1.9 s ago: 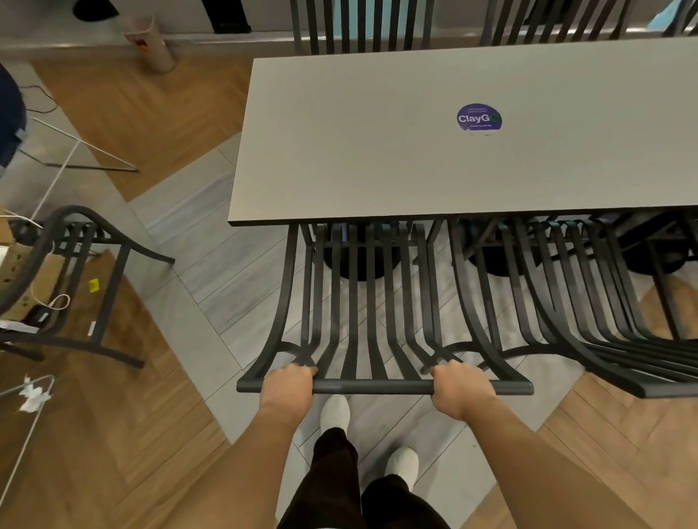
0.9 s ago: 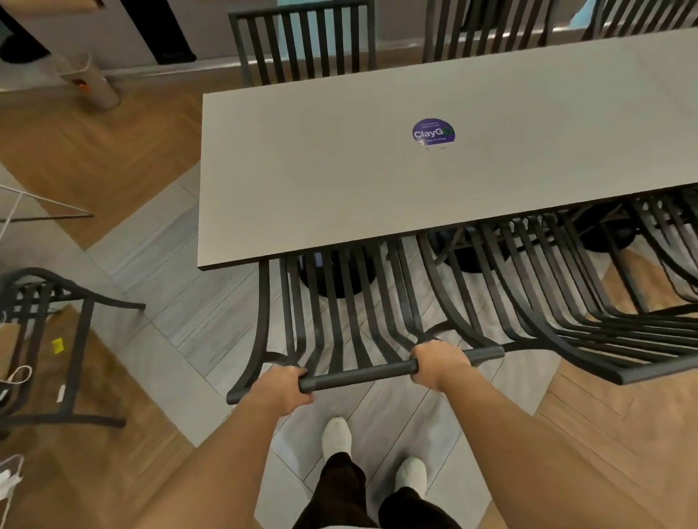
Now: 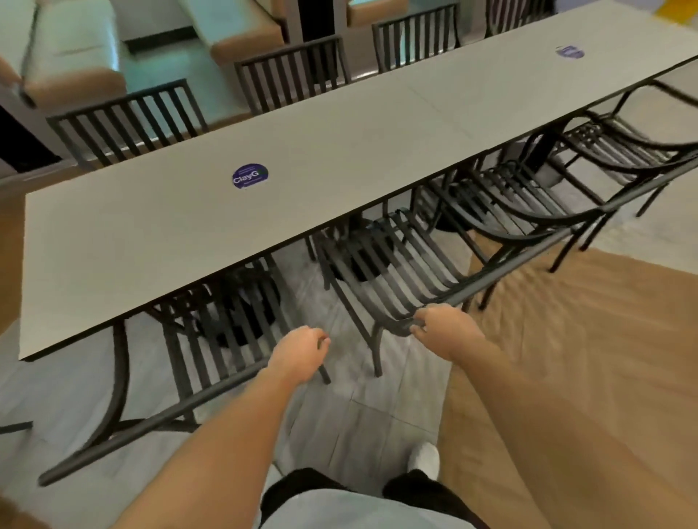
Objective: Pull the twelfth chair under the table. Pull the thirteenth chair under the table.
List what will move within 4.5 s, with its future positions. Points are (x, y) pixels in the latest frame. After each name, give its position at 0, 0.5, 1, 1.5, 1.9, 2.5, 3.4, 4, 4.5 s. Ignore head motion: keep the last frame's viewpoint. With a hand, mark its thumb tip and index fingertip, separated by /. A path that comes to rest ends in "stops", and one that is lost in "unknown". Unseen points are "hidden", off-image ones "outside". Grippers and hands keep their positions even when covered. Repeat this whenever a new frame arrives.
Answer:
dark slatted metal armchair: (406, 273) (406, 273) (411, 271) (412, 277) (419, 275) (407, 266) (403, 268) (407, 255) (407, 255)
left hand: (326, 336)/(325, 341) (423, 298)/(418, 299) (459, 295)/(434, 303) (441, 310)/(438, 305) (443, 308)/(440, 296) (411, 280)/(410, 272) (414, 283)/(402, 275) (472, 220)/(458, 224) (582, 177)/(569, 186)
right hand: (412, 323)/(418, 324) (484, 285)/(484, 278) (506, 274)/(495, 257) (514, 263)/(513, 264) (521, 259)/(522, 262) (486, 241)/(485, 243) (476, 250)/(480, 248) (520, 203)/(523, 208) (634, 166)/(631, 172)

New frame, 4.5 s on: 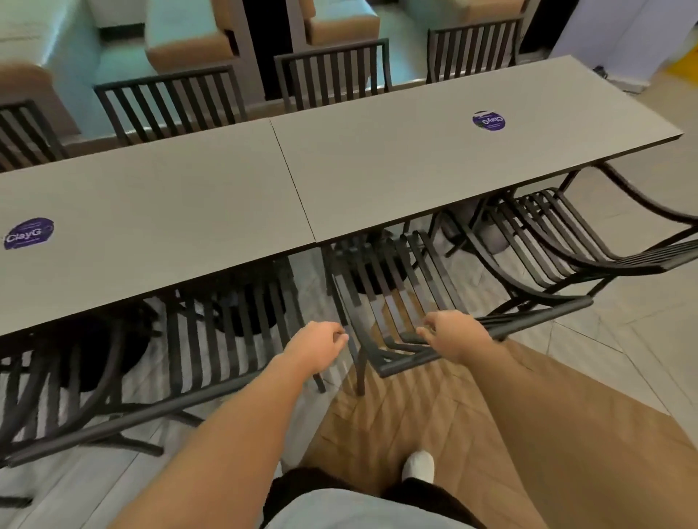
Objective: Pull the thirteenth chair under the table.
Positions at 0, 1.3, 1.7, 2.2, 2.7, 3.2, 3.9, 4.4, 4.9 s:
dark slatted metal armchair: (567, 238) (567, 238) (567, 238) (567, 238) (567, 238) (567, 238) (567, 238) (567, 238) (586, 242)
left hand: (345, 332)/(342, 334) (492, 342)/(444, 331) (451, 354)/(447, 353) (462, 337)/(456, 336) (448, 311)/(444, 312) (467, 322)/(447, 315) (606, 232)/(593, 239) (687, 236)/(670, 244) outside/(679, 247)
right hand: (418, 328)/(426, 329) (508, 326)/(498, 310) (536, 324)/(533, 324) (539, 311)/(536, 314) (523, 286)/(522, 290) (521, 293)/(519, 289) (673, 232)/(671, 242) outside outside

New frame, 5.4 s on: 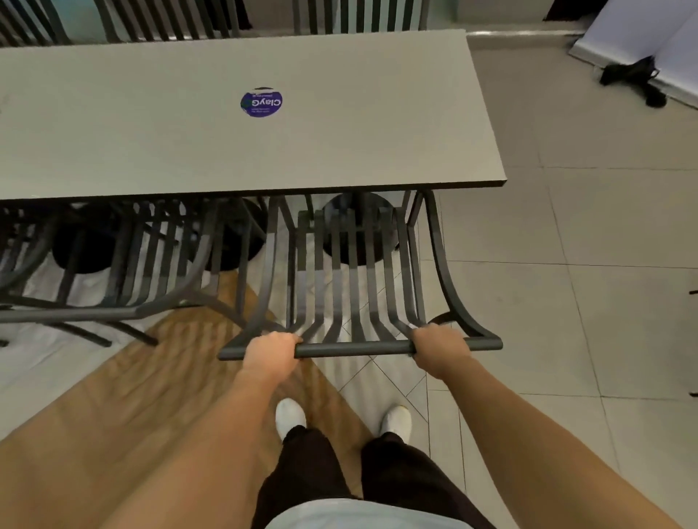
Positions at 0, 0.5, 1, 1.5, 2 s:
dark slatted metal armchair: (354, 286) (368, 279) (366, 264) (361, 260) (382, 248)
left hand: (291, 350)/(303, 336) (307, 331)/(320, 320) (299, 302)/(315, 291) (311, 304)/(317, 294) (376, 238)/(365, 237)
right hand: (416, 346)/(417, 343) (439, 332)/(437, 330) (427, 302)/(424, 301) (418, 309)/(424, 304) (451, 227)/(462, 237)

